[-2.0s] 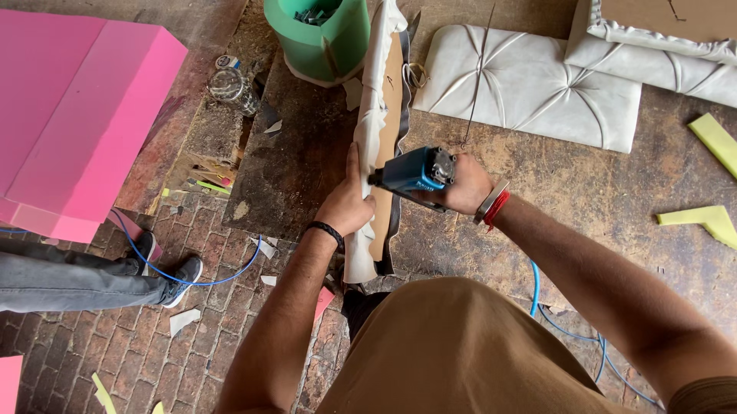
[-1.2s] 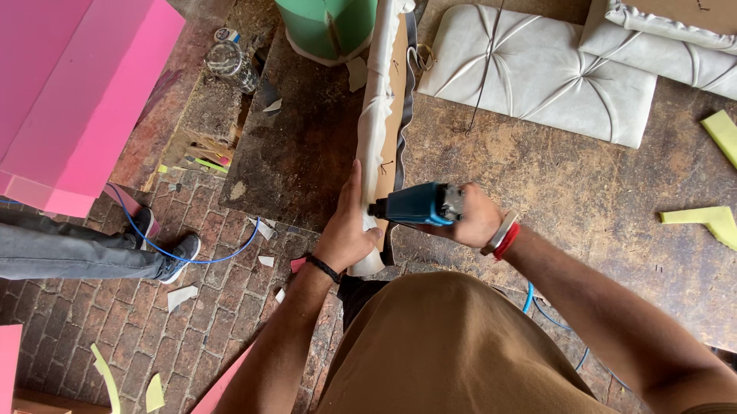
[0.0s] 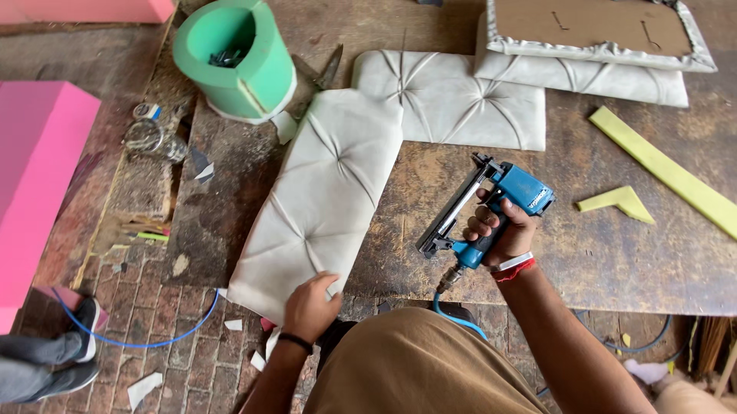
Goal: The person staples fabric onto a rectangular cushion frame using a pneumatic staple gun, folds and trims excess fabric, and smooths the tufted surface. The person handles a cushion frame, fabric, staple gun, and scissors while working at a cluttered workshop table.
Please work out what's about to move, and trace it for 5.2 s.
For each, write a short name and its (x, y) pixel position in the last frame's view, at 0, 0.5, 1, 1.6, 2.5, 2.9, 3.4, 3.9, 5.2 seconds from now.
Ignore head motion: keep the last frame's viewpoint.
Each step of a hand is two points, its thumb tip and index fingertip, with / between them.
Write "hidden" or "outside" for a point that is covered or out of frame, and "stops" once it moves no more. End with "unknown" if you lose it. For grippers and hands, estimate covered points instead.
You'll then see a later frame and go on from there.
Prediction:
white tufted cushion panel: (322, 201) (360, 211) (360, 211) (360, 211) (308, 205) (321, 213) (364, 211) (319, 271) (329, 317)
blue pneumatic staple gun: (489, 213) (538, 247) (593, 258) (560, 225) (464, 236) (476, 246) stops
left hand: (339, 288)/(336, 263) (495, 247)/(507, 207) (540, 293)/(546, 257) (502, 229)/(517, 245) (321, 257)/(318, 245) (342, 246)/(342, 246) (343, 212)/(316, 171) (275, 259)/(249, 229) (342, 271)/(347, 269)
right hand: (505, 202)/(481, 194) (541, 243)/(519, 232) (594, 253)/(571, 250) (566, 216)/(533, 216) (448, 249)/(450, 221) (348, 272)/(357, 259) (468, 221)/(439, 182) (357, 234)/(356, 197) (368, 299)/(372, 264)

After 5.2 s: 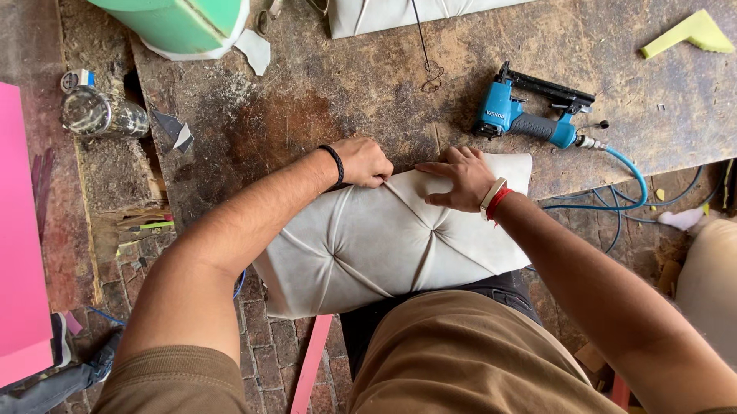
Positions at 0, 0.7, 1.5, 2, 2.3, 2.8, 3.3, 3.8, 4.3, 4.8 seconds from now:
white tufted cushion panel: (389, 236) (409, 224) (389, 220) (360, 176) (327, 144) (334, 173) (348, 162) (349, 162) (343, 162) (345, 185)
blue pneumatic staple gun: (536, 109) (536, 109) (536, 109) (536, 109) (536, 109) (536, 109) (536, 102) (578, 74) (560, 55) (560, 55)
left hand: (380, 182)/(384, 179) (400, 197)/(400, 163) (298, 212)/(263, 187) (212, 163)/(206, 171) (149, 133)/(154, 151) (183, 154)/(199, 172) (240, 189)/(204, 181) (250, 213)/(218, 209) (252, 219)/(221, 223) (259, 199)/(227, 191)
right hand: (422, 204)/(414, 164) (441, 192)/(435, 151) (422, 177)/(427, 138) (370, 112)/(409, 86) (343, 38)/(347, 6) (424, 102)/(452, 47) (487, 111)/(491, 86) (555, 91)/(567, 62) (472, 123)/(464, 98) (480, 158)/(493, 160)

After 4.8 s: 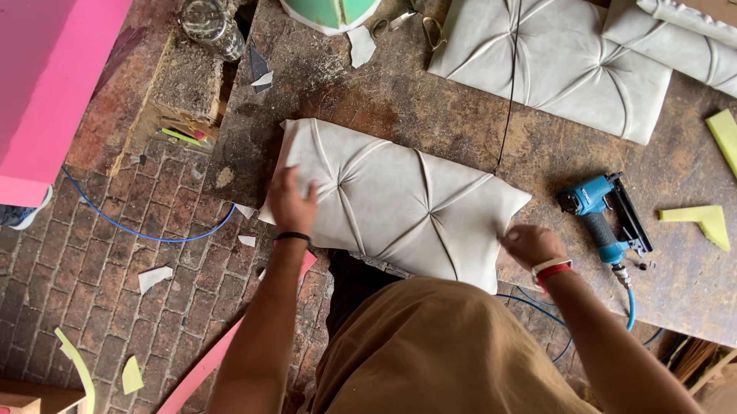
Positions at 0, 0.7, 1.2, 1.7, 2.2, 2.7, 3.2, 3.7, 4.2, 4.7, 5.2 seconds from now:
white tufted cushion panel: (394, 207) (374, 190) (373, 190) (374, 188) (373, 192) (382, 190) (390, 180) (395, 185) (400, 187) (407, 191) (415, 197)
left hand: (316, 180)/(298, 161) (350, 152)/(341, 146) (337, 142)/(334, 139) (336, 137)/(335, 137) (348, 158)/(339, 149) (357, 156)/(350, 158) (371, 144)/(368, 148) (381, 137)/(376, 138) (386, 132)/(381, 133) (389, 142)/(382, 139) (401, 147)/(393, 147)
right hand: (500, 240)/(507, 246) (360, 151)/(352, 136) (356, 149)/(345, 136) (347, 149)/(342, 141) (352, 148)/(342, 140) (363, 135)/(361, 130) (384, 132)/(378, 127) (389, 128)/(387, 125) (394, 132)/(391, 125) (395, 135)/(391, 132) (401, 150)/(398, 141)

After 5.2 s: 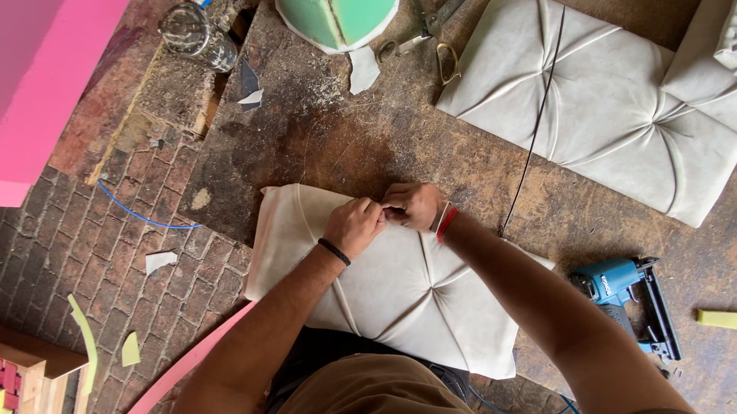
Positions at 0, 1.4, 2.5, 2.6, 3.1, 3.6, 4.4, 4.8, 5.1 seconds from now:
white tufted cushion panel: (391, 276) (380, 295) (448, 274) (444, 280) (486, 305) (527, 332) (522, 353) (520, 363) (501, 370)
left hand: (385, 212)/(375, 210) (335, 272)/(333, 268) (378, 323)/(342, 283) (378, 314)/(347, 277) (421, 369)/(400, 340) (467, 412)/(447, 374) (477, 385)/(483, 382) (478, 378)/(486, 372) (462, 371)/(484, 382)
right hand: (384, 215)/(381, 205) (380, 232)/(385, 229) (397, 317)/(402, 254) (398, 318)/(407, 272) (430, 359)/(440, 349) (482, 384)/(487, 381) (500, 405)/(510, 405) (493, 411)/(504, 408) outside

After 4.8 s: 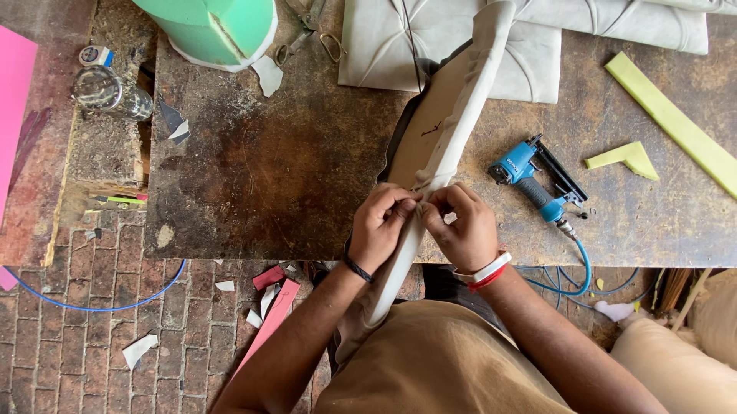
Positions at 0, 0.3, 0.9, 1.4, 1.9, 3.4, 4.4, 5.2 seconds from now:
white tufted cushion panel: (432, 173) (423, 185) (417, 195) (417, 184) (271, 128) (298, 182) (275, 220) (275, 235)
large metal scissors: (309, 25) (309, 25) (309, 25) (309, 25) (309, 25) (309, 25) (297, 17) (332, 197)
left hand: (415, 202)/(418, 195) (407, 210)/(421, 204) (420, 225)/(430, 215) (406, 262)/(400, 212) (280, 141)/(263, 125) (285, 181)/(258, 147) (250, 187)/(240, 162) (255, 187)/(247, 177)
right hand: (427, 207)/(434, 205) (425, 216)/(433, 212) (442, 227)/(451, 220) (446, 210)/(440, 177) (339, 173)/(364, 168) (303, 160)/(300, 158) (256, 40)/(304, 11) (324, 219)/(341, 243)

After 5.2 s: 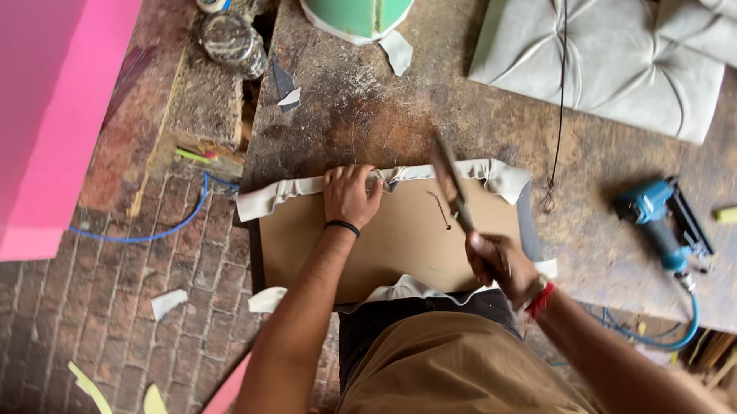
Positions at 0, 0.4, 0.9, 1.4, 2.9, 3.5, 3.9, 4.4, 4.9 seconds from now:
white tufted cushion panel: (389, 236) (387, 241) (383, 241) (380, 237) (392, 230) (393, 233) (392, 235) (391, 237) (350, 177)
large metal scissors: (459, 207) (428, 254) (415, 247) (413, 235) (419, 251) (446, 225) (420, 202) (437, 176) (555, 96)
left hand: (378, 180)/(370, 168) (377, 185)/(370, 174) (375, 188)/(367, 174) (373, 187)/(365, 172) (373, 189)/(369, 171) (373, 189)/(372, 174) (350, 191)/(344, 172) (382, 197)/(366, 170) (355, 160)/(333, 136)
right hand: (472, 235)/(479, 264) (435, 272)/(447, 303) (426, 260)/(438, 295) (426, 250)/(438, 286) (418, 276)/(425, 292) (449, 253)/(470, 252) (440, 239)/(448, 224) (439, 190)/(429, 209) (517, 135)/(515, 151)

